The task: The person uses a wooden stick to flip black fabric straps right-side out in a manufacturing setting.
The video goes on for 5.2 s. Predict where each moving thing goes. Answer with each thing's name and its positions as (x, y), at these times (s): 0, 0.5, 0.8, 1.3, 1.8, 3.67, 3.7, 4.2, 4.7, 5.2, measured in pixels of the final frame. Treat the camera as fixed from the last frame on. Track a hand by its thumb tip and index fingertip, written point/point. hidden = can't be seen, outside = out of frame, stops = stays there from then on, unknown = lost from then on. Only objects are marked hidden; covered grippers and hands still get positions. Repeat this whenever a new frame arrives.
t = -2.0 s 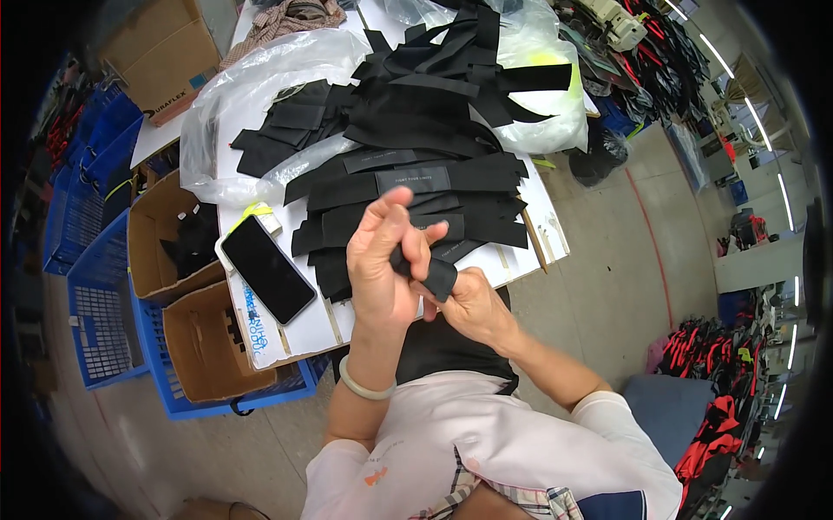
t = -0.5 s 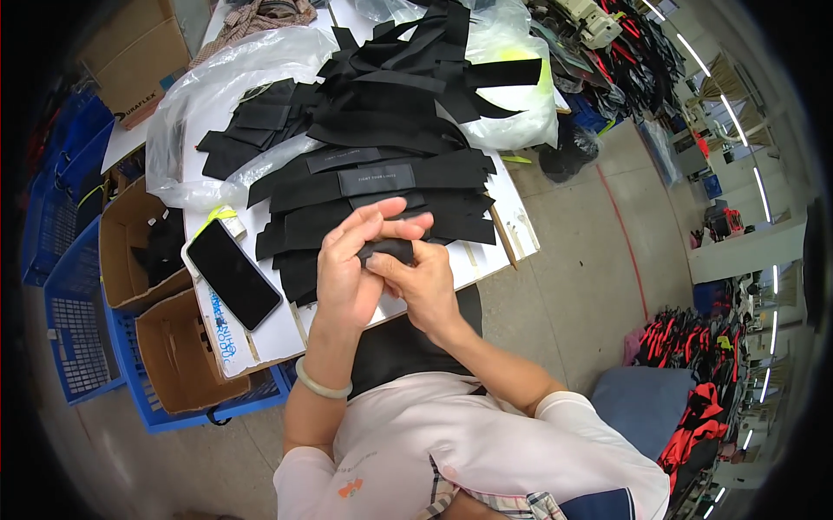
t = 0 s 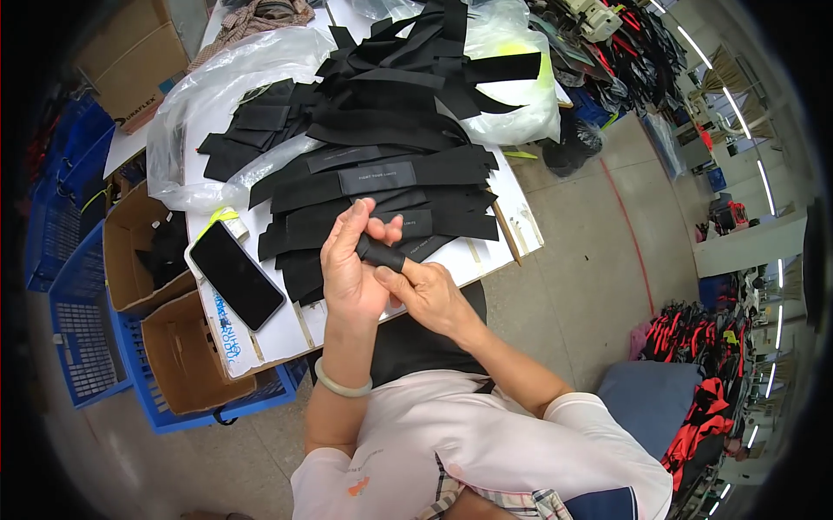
wooden stick: (506, 231) (506, 231) (506, 231) (506, 231) (506, 231) (457, 258) (458, 259) (422, 235) (395, 140) (347, 168)
short black fabric sleeve: (381, 255) (380, 242) (384, 246) (382, 252) (374, 221) (368, 184) (367, 186) (334, 168) (405, 168) (332, 177)
left hand: (354, 207)/(370, 205) (352, 202)/(375, 226) (370, 200)/(384, 234) (387, 201)/(391, 238) (390, 192)/(394, 235) (405, 162)/(394, 198) (404, 159)/(393, 199) (301, 127)/(345, 179) (415, 157)/(413, 209) (389, 170)/(409, 195)
right hand: (383, 267)/(388, 285) (395, 249)/(402, 252) (398, 263)/(399, 260) (402, 292)/(388, 270) (402, 272)/(407, 269) (537, 317)/(535, 310) (525, 315)/(524, 310) (492, 304)/(492, 309) (466, 262)/(466, 273) (451, 256)/(459, 259)

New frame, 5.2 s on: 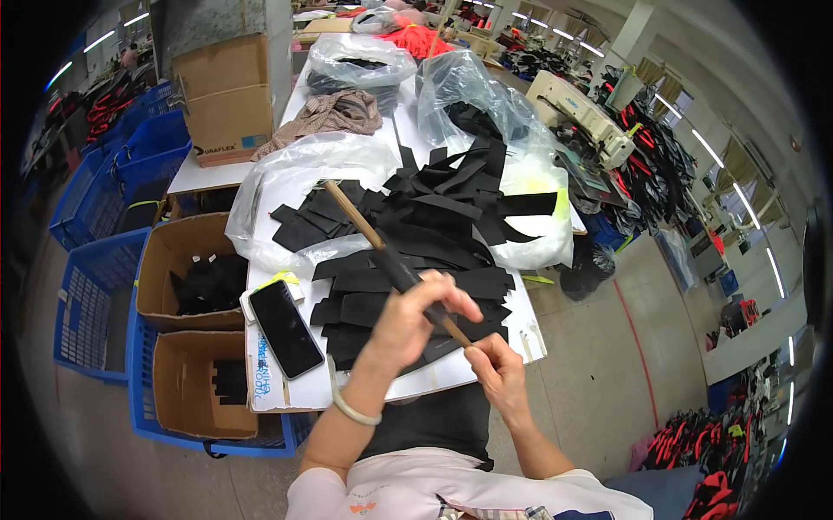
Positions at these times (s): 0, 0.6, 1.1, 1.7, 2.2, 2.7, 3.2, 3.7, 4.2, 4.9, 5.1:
wooden stick: (401, 269) (440, 312) (521, 341) (517, 350) stops
short black fabric sleeve: (401, 273) (403, 262) (461, 316) (472, 338) (456, 358) (441, 357) (429, 348) (373, 276) (492, 182) (521, 221) (530, 235)
long black fabric strap: hidden hidden hidden hidden hidden (493, 131) (489, 150) (547, 66) (563, 113) (605, 189) (599, 186)
long black fabric strap: hidden hidden hidden hidden hidden hidden (455, 183) (470, 126) (484, 209) (548, 253) (535, 225)
left hand: (441, 277)/(452, 296) (385, 249)/(422, 248) (480, 323)/(488, 320) (477, 364)/(477, 381) (464, 339)/(478, 349) (460, 357)/(472, 359) (447, 347)/(460, 349) (406, 273)/(423, 268) (505, 188)/(501, 190) (532, 246)/(536, 241) (532, 232)/(532, 232)
right hand: (471, 350)/(477, 353) (504, 374)/(504, 379) (531, 359)/(534, 364) (476, 314)/(474, 318) (466, 311)/(462, 310) (500, 126)/(502, 122) (492, 138)/(498, 138) (565, 61)/(563, 66) (576, 115)/(571, 126) (618, 179)/(613, 184) (622, 172)/(608, 167)

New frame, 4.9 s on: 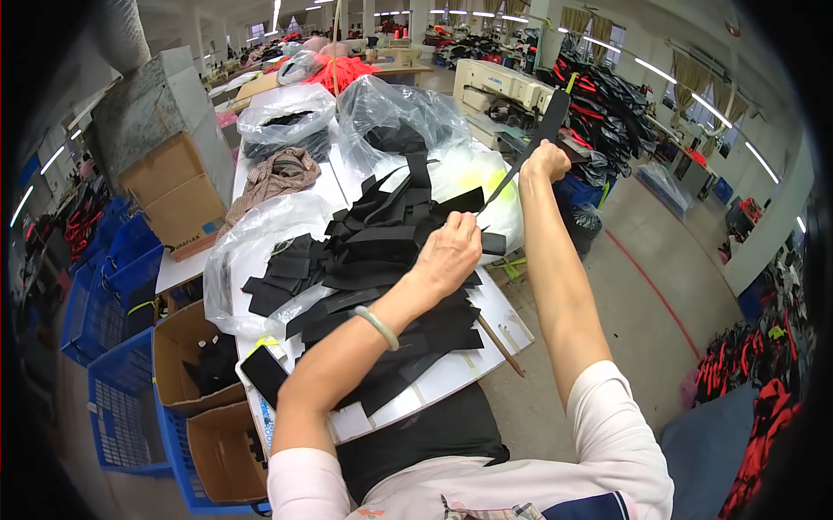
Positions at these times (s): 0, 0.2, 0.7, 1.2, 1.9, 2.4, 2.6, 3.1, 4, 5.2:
short black fabric sleeve: (440, 226) (450, 237) (481, 272) (434, 203) (449, 345) (393, 360) (397, 364) (394, 365) (407, 370) (452, 384)
long black fabric strap: (527, 156) (517, 157) (518, 190) (547, 251) (494, 371) (471, 372) (456, 380) (455, 390) (442, 397) hidden
long black fabric strap: (489, 243) (462, 222) (488, 336) (327, 204) (338, 225) stops
left hand: (465, 244)/(468, 237) (455, 232)/(457, 232) (515, 294)/(526, 312) (425, 212)/(425, 205) (462, 351)/(465, 351) (396, 341)/(417, 345) (401, 345)/(417, 345) (411, 353)/(405, 349) (393, 333)/(407, 334) (478, 383)/(463, 374)
right hand: (544, 139)/(541, 146) (543, 131)/(527, 133) (554, 148)/(549, 150) (557, 261)/(558, 267) (493, 376)/(496, 361) (456, 378)/(456, 371) (448, 386)/(449, 377) (435, 394)/(435, 384) (437, 405)/(432, 386) (451, 376)/(446, 369)

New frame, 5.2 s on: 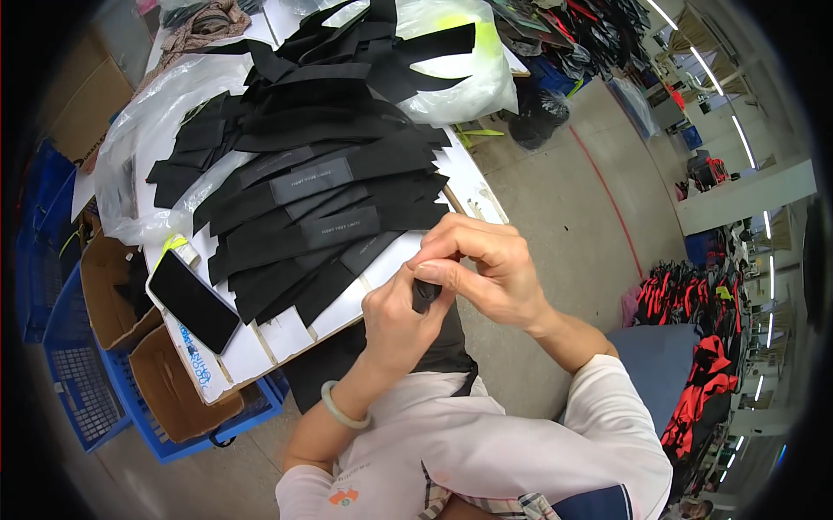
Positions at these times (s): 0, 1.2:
short black fabric sleeve: (426, 289) (421, 330)
left hand: (456, 284)/(437, 270) (467, 338)/(436, 315)
right hand: (429, 282)/(421, 270) (455, 323)/(438, 320)

